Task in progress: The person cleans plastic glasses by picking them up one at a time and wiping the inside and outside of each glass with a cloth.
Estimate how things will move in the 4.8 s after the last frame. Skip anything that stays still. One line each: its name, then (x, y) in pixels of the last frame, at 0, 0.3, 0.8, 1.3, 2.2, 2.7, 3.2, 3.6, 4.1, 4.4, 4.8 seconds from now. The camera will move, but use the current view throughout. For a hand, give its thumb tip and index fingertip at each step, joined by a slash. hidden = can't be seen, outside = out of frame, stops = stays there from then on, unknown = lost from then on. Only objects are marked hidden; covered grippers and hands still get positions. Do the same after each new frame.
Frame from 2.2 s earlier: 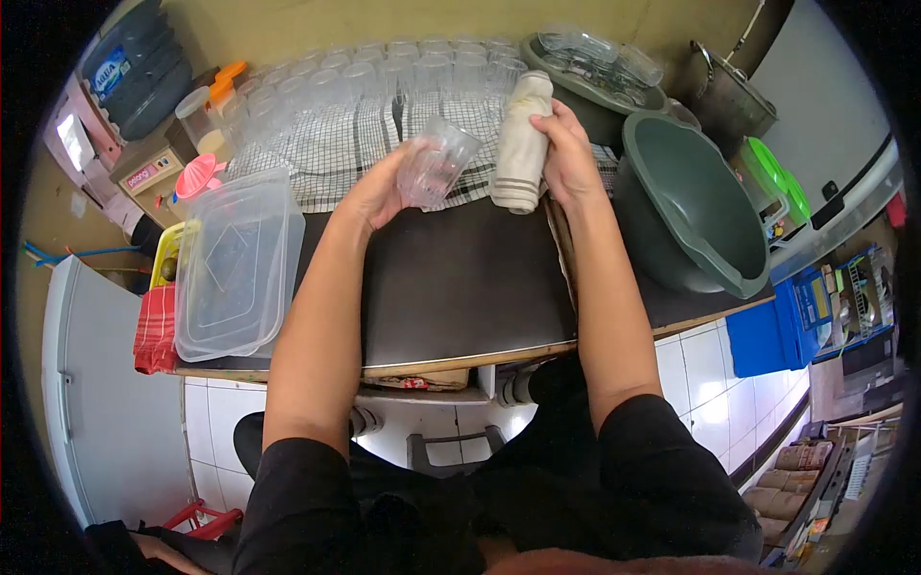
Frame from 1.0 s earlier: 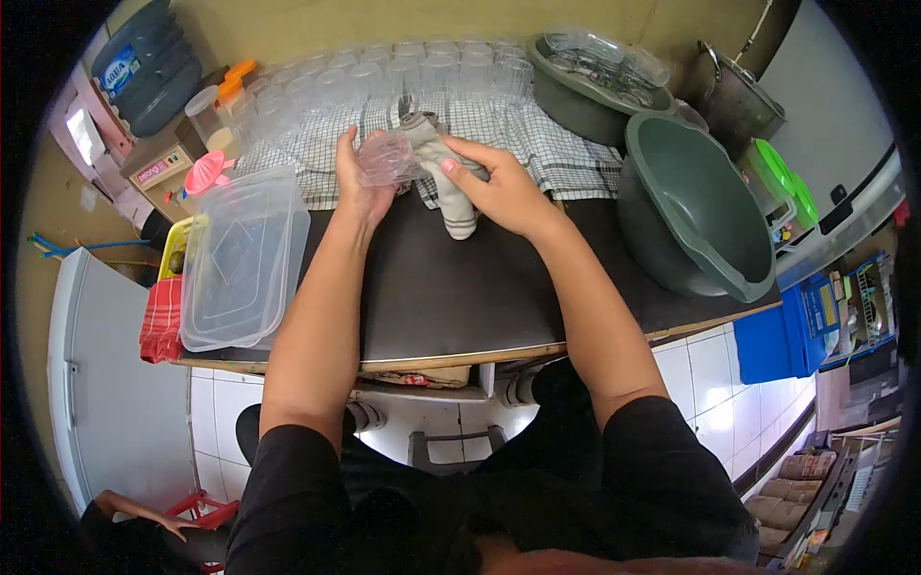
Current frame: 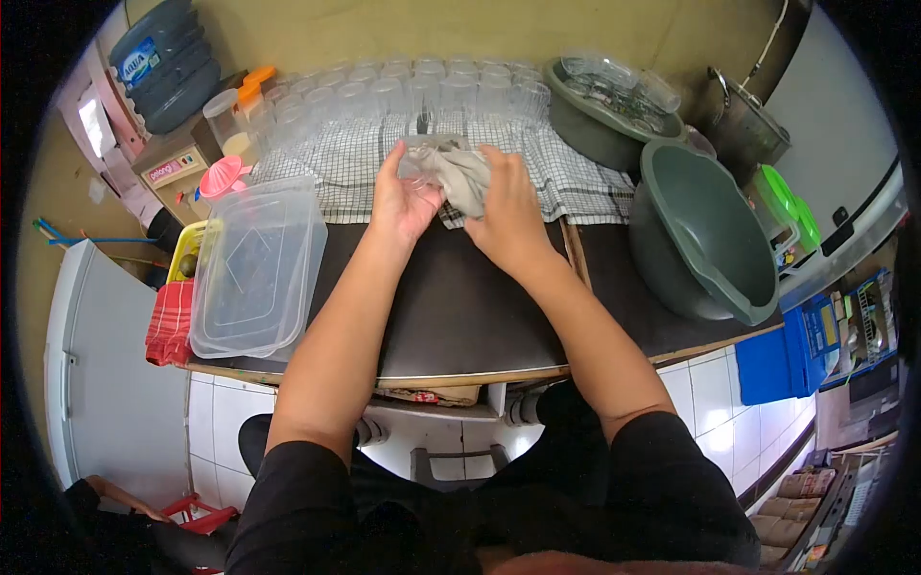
clear plastic mug with handle: (429, 158) (428, 150) (446, 157) (454, 144) (452, 168) (444, 164) (443, 161) (447, 163) (467, 153) (444, 163) (416, 151)
beige wiping cloth: (460, 178) (456, 172) (465, 188) (470, 169) (449, 193) (459, 194) (463, 192) (463, 185) (480, 172) (461, 195) (461, 176)
left hand: (402, 137)/(431, 136) (397, 134)/(428, 132) (430, 138)/(450, 139) (419, 134)/(442, 142) (429, 134)/(448, 139) (434, 143)/(445, 144) (436, 138)/(460, 145) (403, 132)/(450, 133) (432, 137)/(457, 143) (445, 141)/(456, 142) (403, 125)/(445, 127)
right hand: (471, 220)/(474, 147) (464, 205)/(452, 165) (464, 215)/(460, 165) (474, 184)/(466, 160) (461, 214)/(453, 162) (463, 200)/(445, 189) (462, 205)/(448, 187) (459, 206)/(456, 165) (474, 188)/(465, 172) (451, 209)/(443, 183) (490, 178)/(464, 182)

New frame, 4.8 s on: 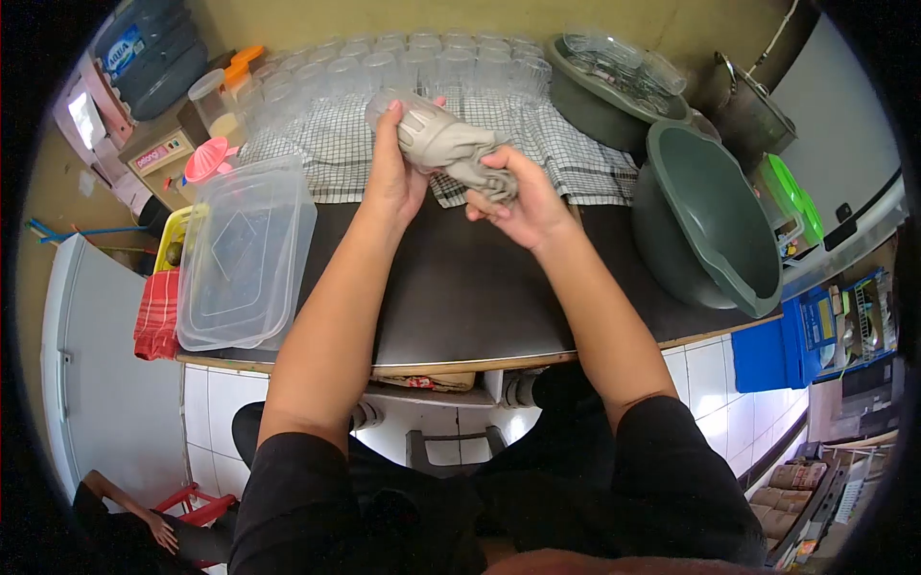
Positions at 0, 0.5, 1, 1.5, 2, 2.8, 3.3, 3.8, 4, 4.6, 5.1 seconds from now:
clear plastic mug with handle: (410, 126) (406, 128) (579, 112) (319, 91) (309, 103) hidden hidden hidden hidden hidden hidden
beige wiping cloth: (458, 152) (467, 208) (467, 208) (467, 208) (467, 208) (467, 208) (467, 208) (467, 208) (467, 208) (497, 236) (527, 165)
clear plastic mug with handle: hidden hidden hidden hidden hidden (578, 42) (579, 28) (503, 41) (452, 119) (434, 130) (430, 133)
left hand: (396, 98)/(441, 101) (406, 101)/(399, 107) (515, 209)/(498, 178) (511, 195)/(514, 162) (515, 201)/(519, 167) (555, 236)/(546, 196) (551, 236)/(543, 191) (491, 149)/(439, 96) (409, 101)/(447, 102) (434, 118)/(442, 114) (431, 115)/(425, 104)
right hand: (489, 155)/(461, 159) (484, 174)/(486, 158) (561, 106)/(594, 91) (315, 109)/(328, 68) (315, 112)/(324, 70) (592, 51)/(596, 26) (589, 36)/(595, 25) outside/(529, 11) (493, 55)/(478, 81) (493, 220)/(491, 205) (566, 137)/(528, 125)

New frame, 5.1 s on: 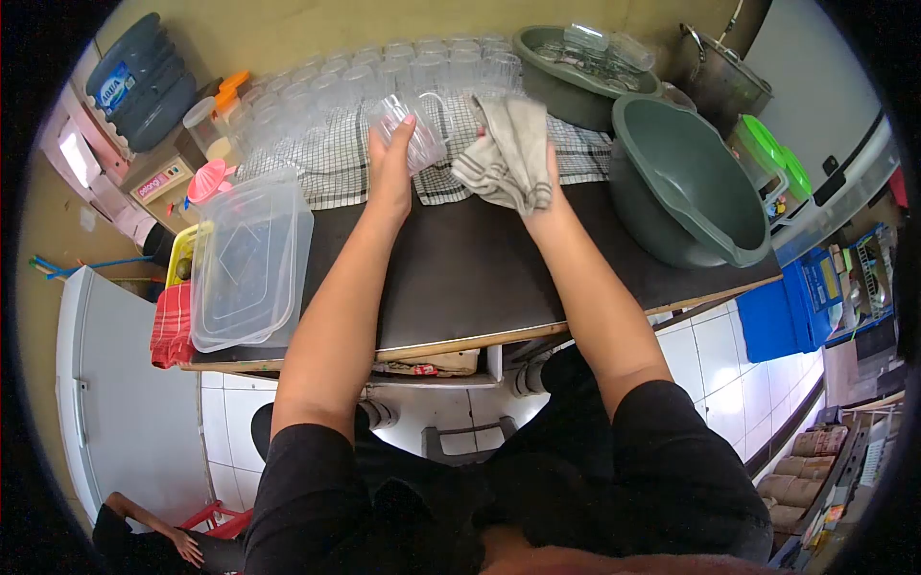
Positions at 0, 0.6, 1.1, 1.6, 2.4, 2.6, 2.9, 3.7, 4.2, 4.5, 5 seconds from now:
beige wiping cloth: (508, 155) (457, 162) (446, 159) (448, 162) (452, 180) (464, 165) (444, 178) (452, 240) (440, 280) (457, 258) (455, 250)
clear plastic mug with handle: (407, 134) (413, 125) (401, 136) (425, 137) (421, 151) (436, 159) (428, 167) (429, 254) (408, 240) (422, 249) (421, 245)
left hand: (405, 117)/(401, 108) (431, 127)/(416, 117) (400, 122)/(399, 115) (402, 125)/(426, 125) (402, 136)/(432, 134) (418, 134)/(445, 137) (397, 145)/(437, 147) (392, 234)/(423, 224) (363, 222)/(409, 215) (388, 227)/(419, 217) (389, 228)/(418, 223)
right hand: (533, 122)/(496, 115) (447, 102)/(448, 113) (471, 103)/(437, 119) (451, 119)/(444, 115) (432, 153)/(432, 133) (446, 136)/(450, 115) (430, 160)/(434, 133) (433, 241)/(436, 208) (419, 278)/(421, 246) (442, 247)/(453, 218) (432, 246)/(440, 216)

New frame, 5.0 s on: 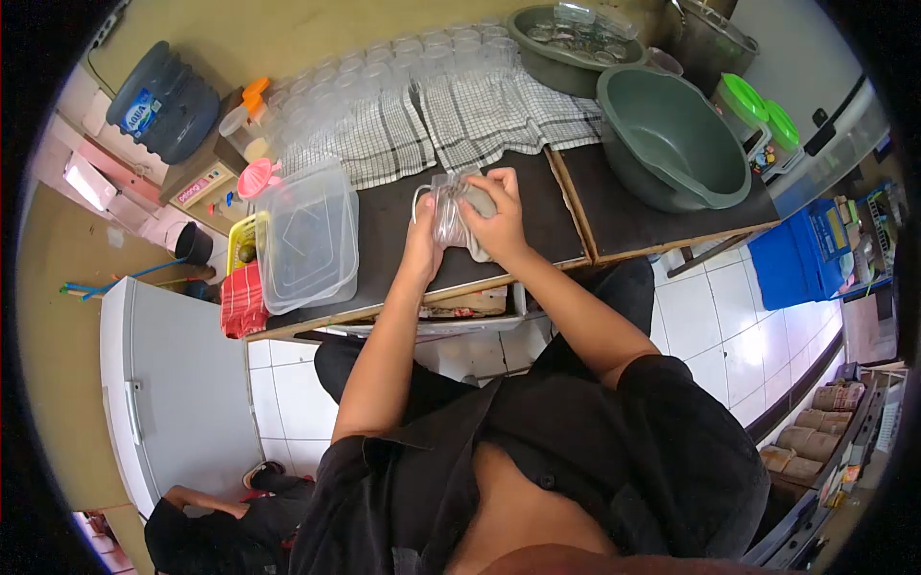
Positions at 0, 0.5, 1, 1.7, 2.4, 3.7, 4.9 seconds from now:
beige wiping cloth: (479, 210) (476, 196) (473, 204) (461, 225) (451, 222) (450, 193) (446, 193)
clear plastic mug with handle: (452, 208) (441, 206) (441, 202) (434, 196) (435, 204) stops
left hand: (426, 198)/(447, 192) (416, 195)/(447, 191) (430, 196)/(439, 187) (412, 196)/(434, 189) (414, 192)/(447, 190) (412, 187)/(449, 189) (407, 190)/(444, 188)
right hand: (461, 208)/(466, 185) (457, 196)/(464, 172) (458, 198)/(460, 175) (449, 232)/(439, 212) (450, 228)/(437, 205) (447, 199)/(435, 178) (440, 204)/(435, 179)

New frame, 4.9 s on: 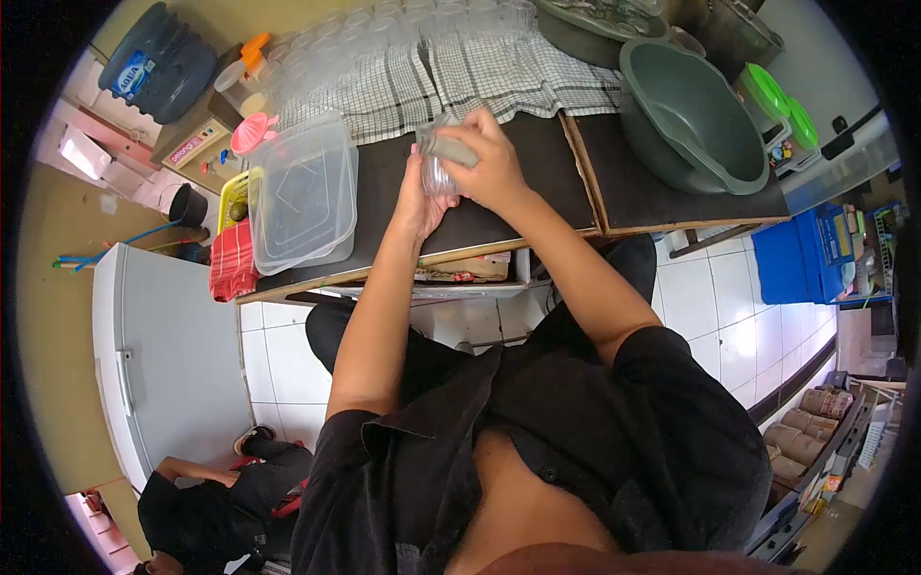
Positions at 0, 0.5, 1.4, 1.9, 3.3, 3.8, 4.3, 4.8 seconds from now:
beige wiping cloth: (455, 149) (478, 155) (465, 171) (473, 181) (547, 315) (553, 281) (529, 319) (520, 291)
clear plastic mug with handle: (437, 161) (448, 159) (437, 164) (433, 169) (511, 284) (489, 264) (520, 293) (480, 265)
left hand: (412, 144)/(452, 145) (422, 146)/(460, 154) (409, 151)/(448, 147) (444, 163)/(433, 145) (507, 278)/(492, 246) (468, 269)/(462, 229) (507, 287)/(499, 252) (414, 247)/(455, 229)
right hand: (448, 161)/(443, 133) (457, 162)/(454, 134) (454, 179)/(448, 153) (466, 178)/(477, 176) (544, 325)/(515, 294) (558, 310)/(549, 262) (554, 338)/(541, 319) (545, 331)/(532, 288)

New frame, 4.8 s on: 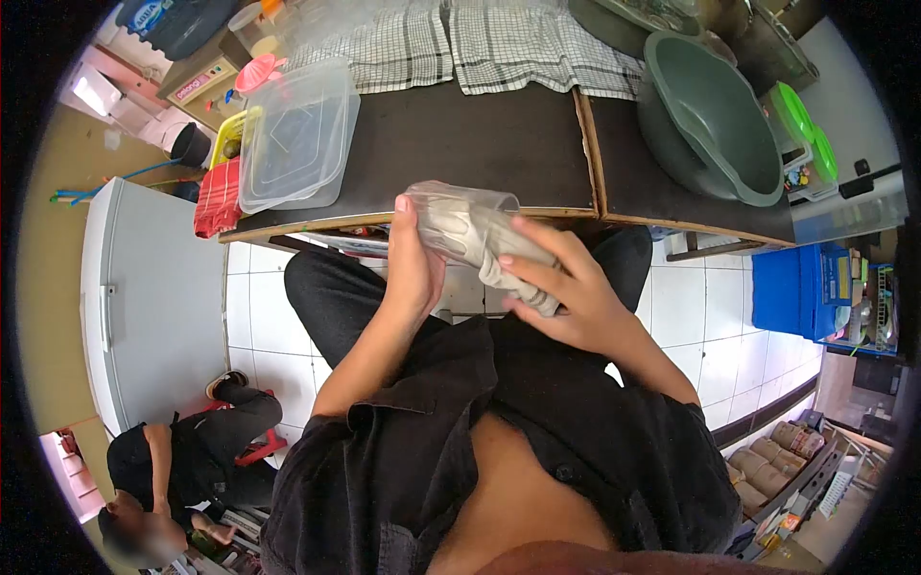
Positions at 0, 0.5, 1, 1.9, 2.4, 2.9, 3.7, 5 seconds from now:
beige wiping cloth: (497, 254) (518, 300) (508, 275) (543, 273) (498, 285) (521, 259) (495, 289) (461, 163)
clear plastic mug with handle: (460, 223) (492, 271) (482, 241) (515, 244) (512, 265) (513, 252) (483, 256) (504, 137)
left hand: (391, 193)/(441, 184) (462, 258)/(468, 208) (468, 222)/(466, 187) (506, 277)/(495, 187) (466, 235)/(498, 220) (518, 283)/(499, 206) (482, 269)/(496, 216) (474, 176)/(455, 135)
right hand: (519, 303)/(509, 252) (517, 306)/(488, 268) (523, 294)/(491, 262) (544, 262)/(528, 240) (518, 275)/(511, 246) (534, 270)/(526, 245) (498, 280)/(490, 257) (484, 164)/(520, 104)

